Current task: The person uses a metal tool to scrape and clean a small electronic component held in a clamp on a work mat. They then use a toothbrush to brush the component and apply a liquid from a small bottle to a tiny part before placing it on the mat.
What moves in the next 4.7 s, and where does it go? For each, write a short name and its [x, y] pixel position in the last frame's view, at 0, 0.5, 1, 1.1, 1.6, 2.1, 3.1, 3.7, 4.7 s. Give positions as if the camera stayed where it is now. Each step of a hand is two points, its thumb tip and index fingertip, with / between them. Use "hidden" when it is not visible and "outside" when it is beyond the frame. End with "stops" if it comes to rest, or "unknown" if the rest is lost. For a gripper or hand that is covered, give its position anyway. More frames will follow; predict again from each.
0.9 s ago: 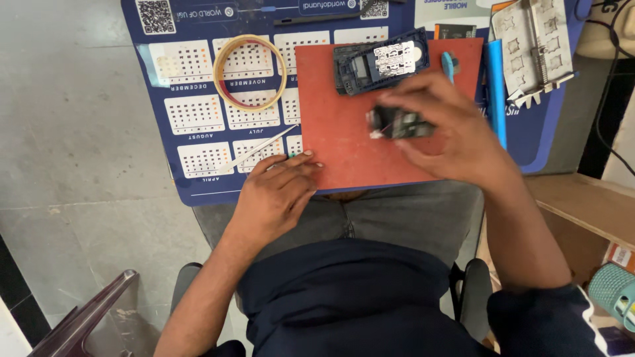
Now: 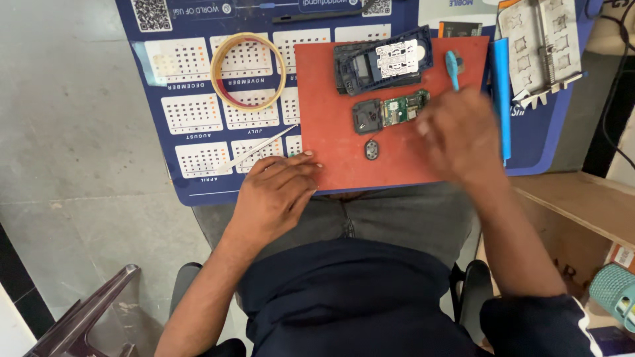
small oval phone speaker: [372, 150] [372, 150] [372, 150] [372, 150] [363, 150] [366, 113] stops
blue and green toothbrush: [454, 77] [454, 77] [454, 77] [454, 77] [454, 77] [454, 77] [476, 109] [375, 197] [382, 203]
left hand: [312, 189]/[310, 188] [312, 191]/[310, 189] [312, 190]/[310, 189] [313, 190]/[310, 189] [313, 189]/[310, 187] [315, 185]/[321, 178] [324, 190]/[322, 171] [318, 195]/[326, 165] [331, 202]/[328, 168]
right hand: [427, 122]/[427, 121] [452, 51]/[442, 46] [484, 42]/[484, 33] [478, 49]/[483, 39] [365, 160]/[364, 147] [414, 117]/[412, 105] [476, 127]/[484, 121] [390, 207]/[375, 187] [391, 203]/[382, 183]

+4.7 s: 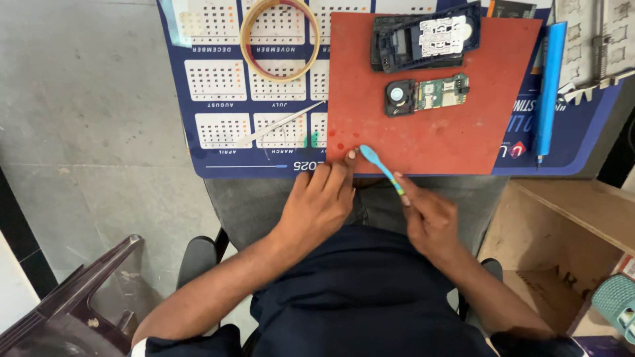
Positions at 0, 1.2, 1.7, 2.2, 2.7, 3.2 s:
blue and green toothbrush: [401, 191] [406, 178] [414, 178] [412, 172] [420, 162] [359, 71]
left hand: [347, 187]/[348, 151] [344, 190]/[349, 153] [342, 188]/[349, 153] [342, 185]/[350, 151] [343, 187]/[351, 150] [325, 187]/[323, 167]
right hand: [407, 192]/[400, 171] [418, 184]/[403, 162] [419, 183]/[408, 162] [420, 184]/[404, 164] [433, 171]/[422, 153] [373, 109]/[360, 82]

